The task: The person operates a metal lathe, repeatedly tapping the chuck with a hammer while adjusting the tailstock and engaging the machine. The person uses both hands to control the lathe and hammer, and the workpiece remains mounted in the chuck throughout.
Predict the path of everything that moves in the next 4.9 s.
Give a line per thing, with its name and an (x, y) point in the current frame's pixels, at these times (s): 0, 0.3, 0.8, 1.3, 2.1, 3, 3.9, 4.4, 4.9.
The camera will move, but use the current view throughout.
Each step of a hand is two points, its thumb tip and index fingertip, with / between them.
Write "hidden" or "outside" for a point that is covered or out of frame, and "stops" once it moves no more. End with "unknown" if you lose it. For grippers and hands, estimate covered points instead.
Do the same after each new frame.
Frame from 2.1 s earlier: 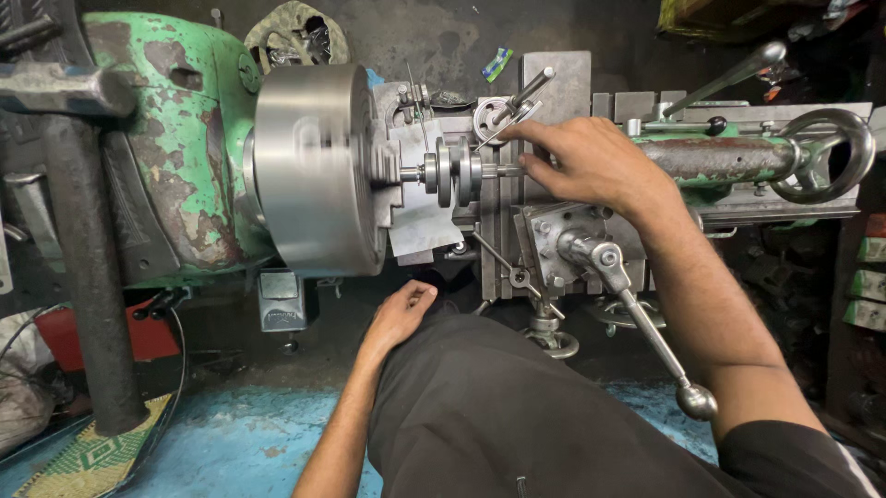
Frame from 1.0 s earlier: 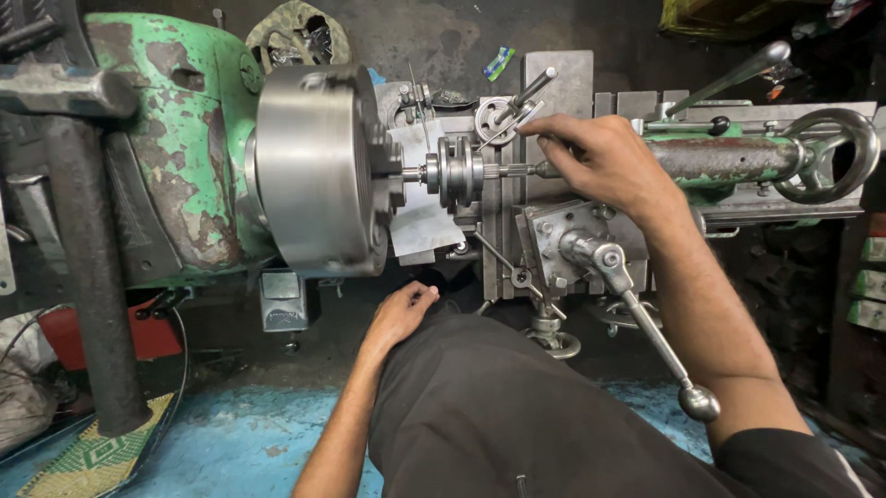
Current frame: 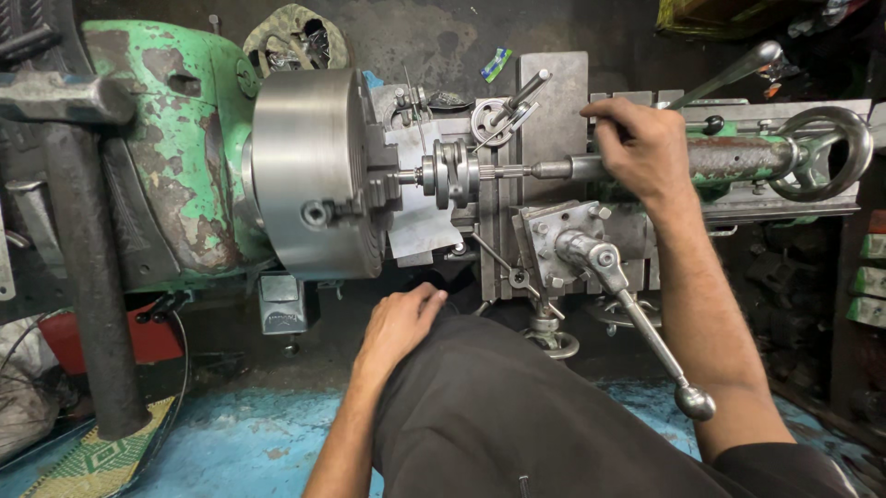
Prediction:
left hand: (440, 295)/(434, 300) (375, 299)/(381, 304) (292, 96)/(258, 66) (277, 158)/(239, 150) (370, 275)/(353, 265) (264, 117)/(215, 82) (335, 266)/(324, 270) (331, 278)/(334, 277) (270, 244)/(241, 229)
right hand: (604, 115)/(589, 107) (597, 120)/(586, 112) (607, 114)/(592, 107) (611, 113)/(598, 105) (612, 109)/(598, 101) stops

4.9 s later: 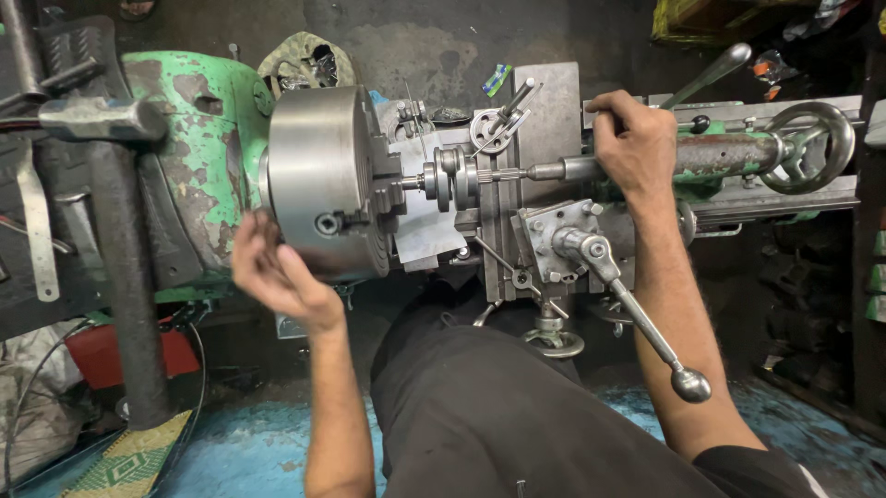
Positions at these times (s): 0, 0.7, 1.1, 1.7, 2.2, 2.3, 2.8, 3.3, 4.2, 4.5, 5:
steel hammer with long dark handle: (122, 230) (122, 230) (122, 230) (122, 230) (122, 230) (122, 230) (122, 230) (122, 230) (122, 230) (145, 231) (255, 221)
large round steel lathe chuck: (328, 184) (328, 182) (330, 183) (331, 185) (329, 186) (330, 183) (331, 197) (338, 216) (316, 227) stops
left hand: (285, 247)/(259, 233) (286, 141)/(256, 148) (289, 266)/(290, 273) (312, 286)/(294, 268) (313, 270)/(313, 257) (317, 268)/(321, 260) (323, 265)/(318, 246) (279, 215)/(304, 202) (324, 307)/(316, 287) (221, 361)/(216, 351) (68, 352)/(46, 349)
right hand: (606, 110)/(592, 107) (604, 110)/(593, 108) (606, 108)/(594, 101) (600, 112)/(590, 106) (600, 117)/(591, 111) (600, 116)/(589, 110) (615, 129)/(607, 122) (724, 240)/(716, 228) (275, 400)/(256, 379) (163, 354)/(159, 349) (284, 332)/(285, 315)

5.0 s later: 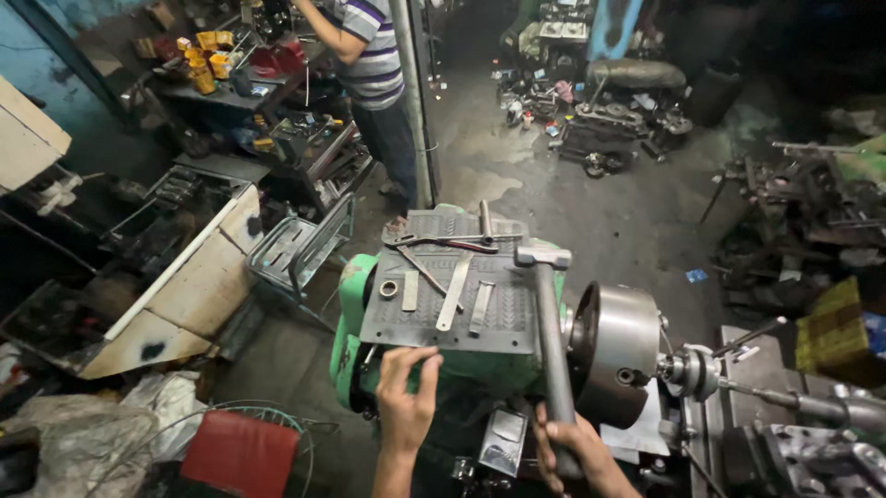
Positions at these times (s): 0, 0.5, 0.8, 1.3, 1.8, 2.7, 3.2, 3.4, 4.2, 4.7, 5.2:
steel hammer with long dark handle: (551, 339) (875, 419) outside outside (867, 492) (833, 442) (683, 410) (596, 367) (518, 310) stops
short steel wedge chisel: (482, 307) (482, 307) (469, 289) (680, 334) (704, 355) (707, 364) (518, 312) (478, 319) (471, 304) stops
left hand: (433, 362)/(429, 352) (487, 312)/(469, 287) (481, 294)/(464, 281) (684, 348)/(690, 329) (700, 364)/(708, 345) (710, 372)/(716, 354) (523, 323)/(513, 298) (482, 328)/(471, 307) (455, 373)/(459, 372) (516, 443)/(485, 415) (507, 443)/(474, 421)
right hand: (554, 425)/(542, 418) outside/(770, 454) outside outside (861, 457)/(844, 435) (819, 402)/(816, 400) (663, 403)/(665, 353) (571, 354)/(571, 306) outside outside outside

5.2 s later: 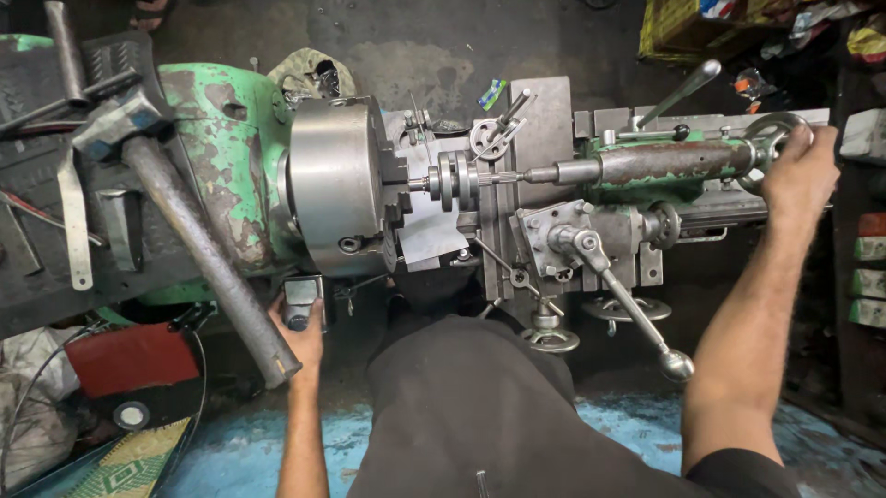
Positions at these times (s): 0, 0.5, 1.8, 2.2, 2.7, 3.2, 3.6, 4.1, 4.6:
left hand: (321, 300)/(282, 293) (318, 312)/(271, 298) (312, 171)/(320, 133) (301, 148)/(314, 115) (309, 152)/(311, 118) (296, 157)/(296, 120) (293, 179)/(292, 163) (309, 264)/(293, 248) (301, 260)/(300, 259)
right hand: (800, 129)/(812, 126) (657, 143)/(652, 140) (821, 159)/(798, 152) (807, 157)/(796, 151) (689, 146)/(675, 140) stops

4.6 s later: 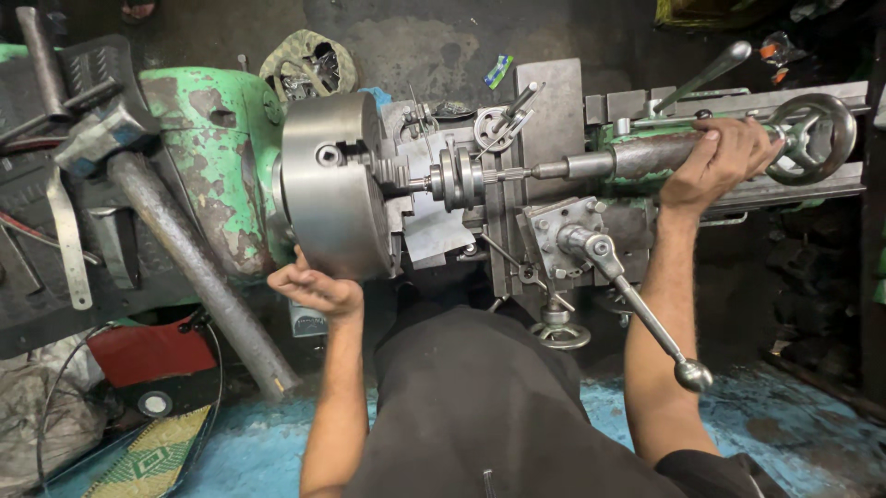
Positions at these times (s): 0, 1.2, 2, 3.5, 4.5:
steel hammer with long dark handle: (174, 232) (174, 232) (174, 232) (490, 255) (547, 260)
large round steel lathe chuck: (338, 187) (339, 188) (339, 193) (320, 247) (327, 192)
left hand: (302, 267)/(302, 264) (330, 285)/(318, 263) (319, 268)/(320, 234) (477, 414)/(479, 358) (377, 203)/(346, 157)
right hand: (709, 133)/(694, 130) (709, 133)/(694, 127) (721, 283)/(705, 237) (502, 270)/(481, 230) (526, 238)/(570, 181)

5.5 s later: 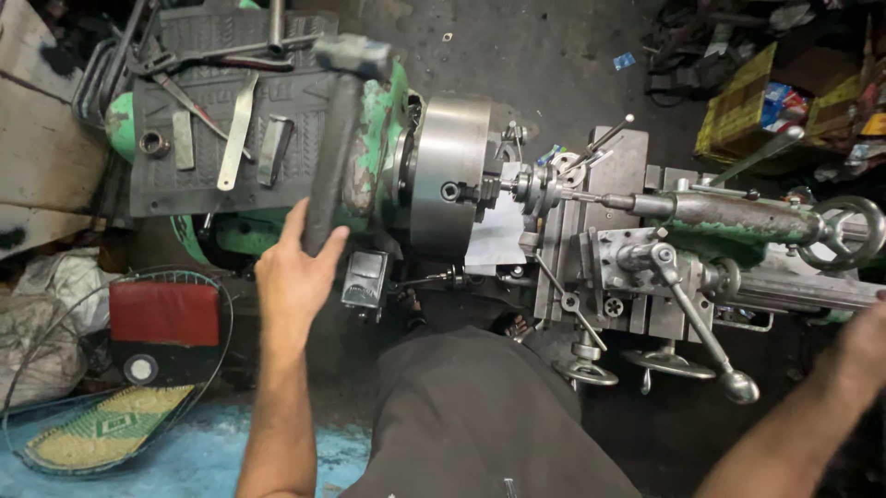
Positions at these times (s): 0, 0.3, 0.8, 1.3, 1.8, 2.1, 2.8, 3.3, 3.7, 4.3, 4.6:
steel hammer with long dark handle: (336, 136) (308, 143) (289, 171) stops
left hand: (342, 230)/(303, 201) (313, 227)/(275, 200) (375, 281)/(363, 267) (352, 275)/(336, 274) (379, 289)/(350, 274) (379, 293)/(346, 275) (387, 288)/(346, 259) (388, 288)/(347, 258) (388, 288)/(347, 256) (450, 296)/(447, 286) (496, 280)/(506, 293)
right hand: (878, 278)/outside (871, 244)/outside (883, 207)/(878, 198) (747, 205)/(734, 196) stops

